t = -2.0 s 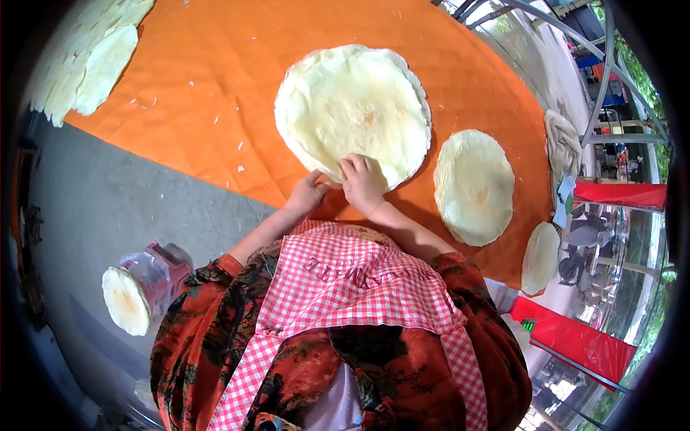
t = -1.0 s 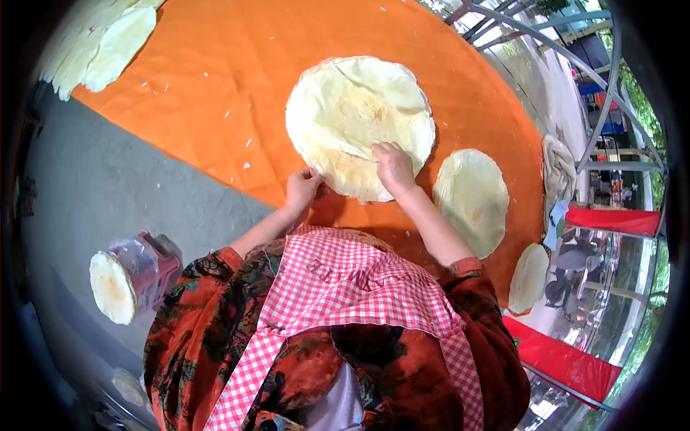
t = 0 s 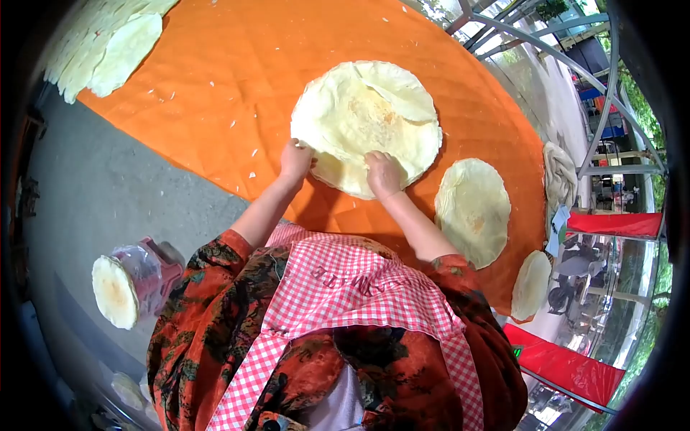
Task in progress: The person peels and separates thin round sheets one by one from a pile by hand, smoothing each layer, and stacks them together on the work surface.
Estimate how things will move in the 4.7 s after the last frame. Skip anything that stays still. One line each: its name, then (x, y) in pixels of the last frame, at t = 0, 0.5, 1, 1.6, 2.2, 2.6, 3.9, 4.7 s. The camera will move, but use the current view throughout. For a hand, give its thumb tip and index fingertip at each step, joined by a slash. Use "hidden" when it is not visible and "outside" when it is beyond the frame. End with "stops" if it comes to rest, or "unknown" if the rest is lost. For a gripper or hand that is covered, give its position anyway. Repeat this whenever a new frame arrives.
bunch of thin round dough sheets: (369, 119) (366, 122) (390, 90) (370, 87) (367, 106) (364, 115) (399, 61) (387, 118)
left hand: (312, 149)/(305, 143) (323, 150)/(330, 153) (338, 166)/(329, 150) (309, 157)/(299, 142) (301, 139)/(298, 140) (305, 125)/(317, 129) (334, 157)/(330, 154) (326, 131)/(343, 136)
right hand: (372, 165)/(366, 160) (356, 175)/(360, 157) (434, 95)/(428, 94) (394, 116)/(390, 110) (374, 156)/(368, 146) (340, 174)/(357, 141) (452, 88)/(444, 79) (391, 156)/(391, 149)

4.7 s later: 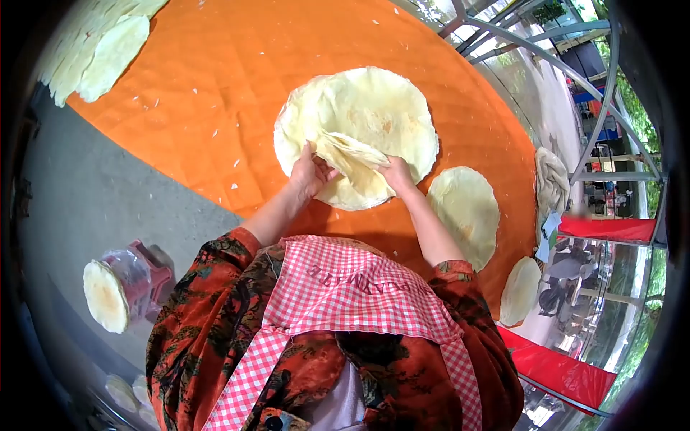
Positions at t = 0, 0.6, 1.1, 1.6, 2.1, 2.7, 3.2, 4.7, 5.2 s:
bunch of thin round dough sheets: (372, 127) (372, 124) (371, 125) (366, 118) (363, 114) (369, 110) (457, 109) (370, 124) (376, 101)
left hand: (308, 142)/(326, 147) (322, 143)/(324, 141) (320, 153)/(320, 150) (322, 153)/(317, 149) (326, 151)/(323, 149) (322, 157)/(323, 146) (335, 173)/(337, 144) (312, 149)/(311, 146) (283, 159)/(277, 156)
right hand: (376, 166)/(376, 159) (376, 168)/(376, 158) (374, 174)/(370, 163) (338, 153)/(338, 132) (322, 143)/(335, 129) (340, 134)/(342, 125) (499, 94)/(493, 81) (319, 172)/(331, 139) (380, 112)/(375, 95)

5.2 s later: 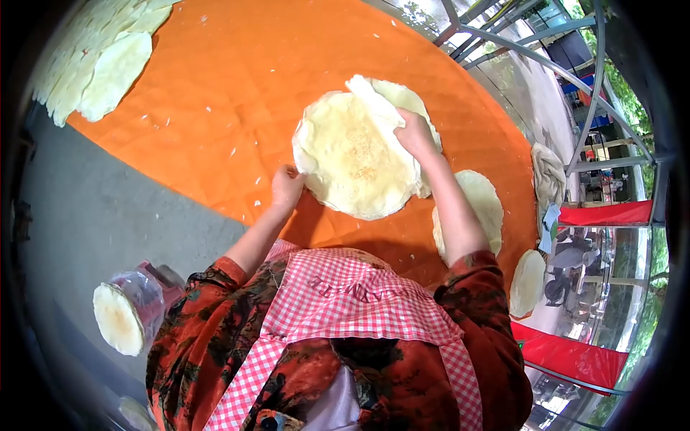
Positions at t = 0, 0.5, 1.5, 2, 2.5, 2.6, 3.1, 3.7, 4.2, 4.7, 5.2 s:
bunch of thin round dough sheets: (392, 116) (371, 140) (432, 98) (462, 82) (389, 128) (373, 140) (378, 125) (386, 168) (391, 183) (396, 188) (396, 177)
left hand: (305, 174)/(299, 172) (310, 172)/(308, 173) (309, 181)/(301, 167) (320, 195)/(317, 171) (310, 185)/(302, 182) (312, 186)/(306, 186) (332, 188)/(337, 188) (341, 163)/(362, 169) (322, 157)/(344, 166) (358, 186)/(346, 171) (350, 142)/(357, 143)
right hand: (397, 126)/(391, 111) (340, 172)/(335, 159) (455, 86)/(453, 87) (499, 56)/(498, 50) (370, 162)/(362, 157) (358, 177)/(348, 168) (391, 147)/(387, 137) (415, 200)/(409, 188) (391, 244)/(386, 230) (400, 256)/(423, 235) (435, 211)/(429, 197)

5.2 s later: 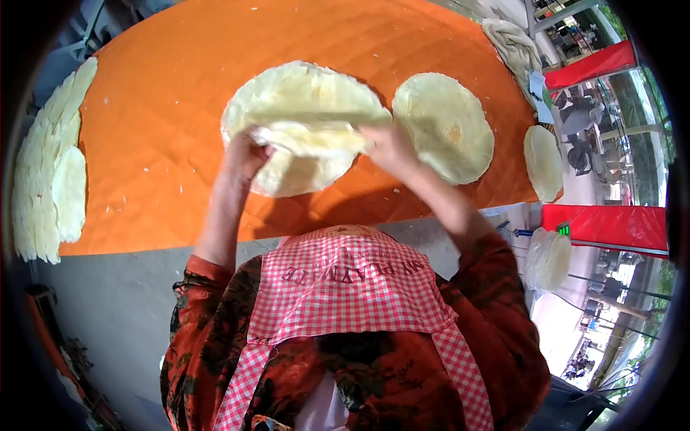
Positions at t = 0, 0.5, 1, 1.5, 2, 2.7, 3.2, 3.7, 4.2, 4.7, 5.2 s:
bunch of thin round dough sheets: (313, 127) (319, 135) (317, 147) (374, 180) (501, 203) (537, 165) (539, 163) (531, 161) (546, 160) stops
left hand: (255, 123)/(264, 118) (260, 168)/(266, 161) (264, 169)/(270, 166) (305, 203)/(319, 193) (503, 176)/(500, 176) (536, 151)/(532, 149) (540, 155)/(536, 151) (539, 161)/(535, 160) (471, 236)/(468, 233) (372, 264)/(366, 261) (390, 243)/(385, 240)
right hand: (369, 138)/(352, 128) (383, 101)/(379, 95) (381, 159)/(372, 153) (476, 190)/(472, 153) (558, 225)/(556, 214) (555, 192)/(552, 191) (559, 189)/(559, 188) (554, 188)/(553, 186) (537, 183)/(535, 186) (541, 176)/(537, 176) (536, 177)/(534, 180)

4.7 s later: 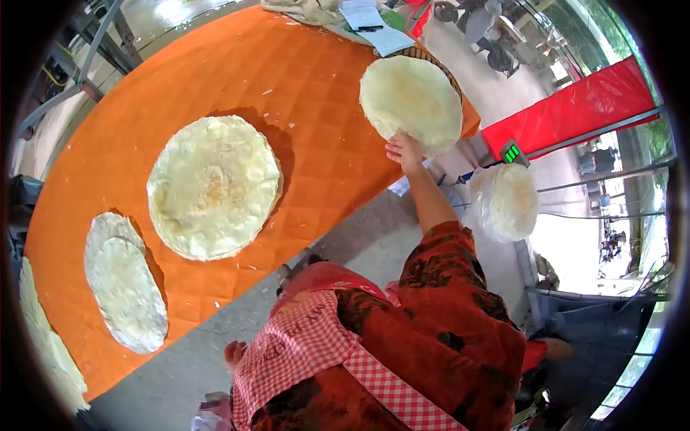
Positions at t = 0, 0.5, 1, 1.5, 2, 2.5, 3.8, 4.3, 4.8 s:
pile of thin round dough sheets: (125, 282) (125, 282) (125, 282) (125, 282) (118, 289) (92, 267) (123, 290) (104, 170) (194, 163)
left hand: (237, 344)/(235, 342) (237, 323)/(235, 321) (247, 327)/(245, 325) (174, 343)/(171, 342) (130, 346)/(132, 344) (129, 334)/(130, 330) (121, 329)/(125, 312) (182, 274)/(190, 267) (220, 267)/(218, 257)
right hand: (396, 134)/(394, 137) (397, 137)/(395, 143) (398, 196)/(403, 202) (337, 262)/(341, 265) (134, 334)/(126, 325) (94, 309)/(96, 307) (127, 318)/(132, 318) (109, 189)/(101, 191) (219, 170)/(216, 178)

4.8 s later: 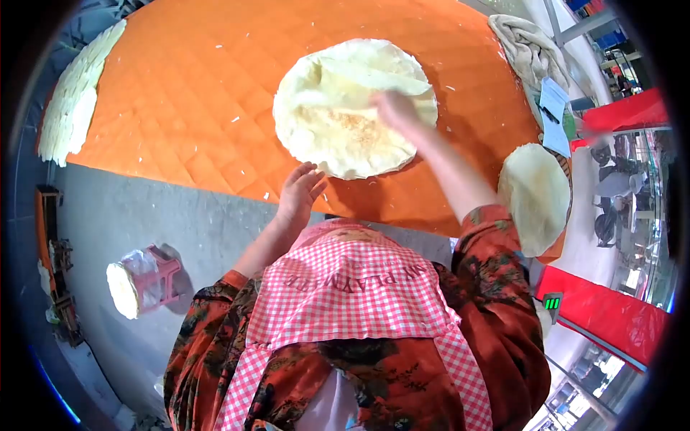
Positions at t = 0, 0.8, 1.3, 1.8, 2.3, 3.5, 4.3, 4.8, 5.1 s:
pile of thin round dough sheets: (361, 81) (345, 109) (348, 110) (346, 107) (345, 105) (340, 94) (341, 56) (341, 86) (336, 95)
left hand: (310, 173)/(313, 164) (312, 174)/(308, 167) (326, 185)/(323, 180) (340, 167)/(339, 157) (342, 163)/(337, 153) (334, 159)/(336, 152) (288, 146)/(282, 139) (293, 137)/(286, 139) (306, 148)/(310, 143)
right hand: (381, 106)/(371, 109) (364, 162)/(357, 145) (363, 172)/(358, 147) (362, 168)/(358, 146) (363, 164)/(356, 141) (377, 124)/(367, 124) (387, 74)/(370, 64) (369, 119)/(367, 112) (367, 130)/(356, 122)

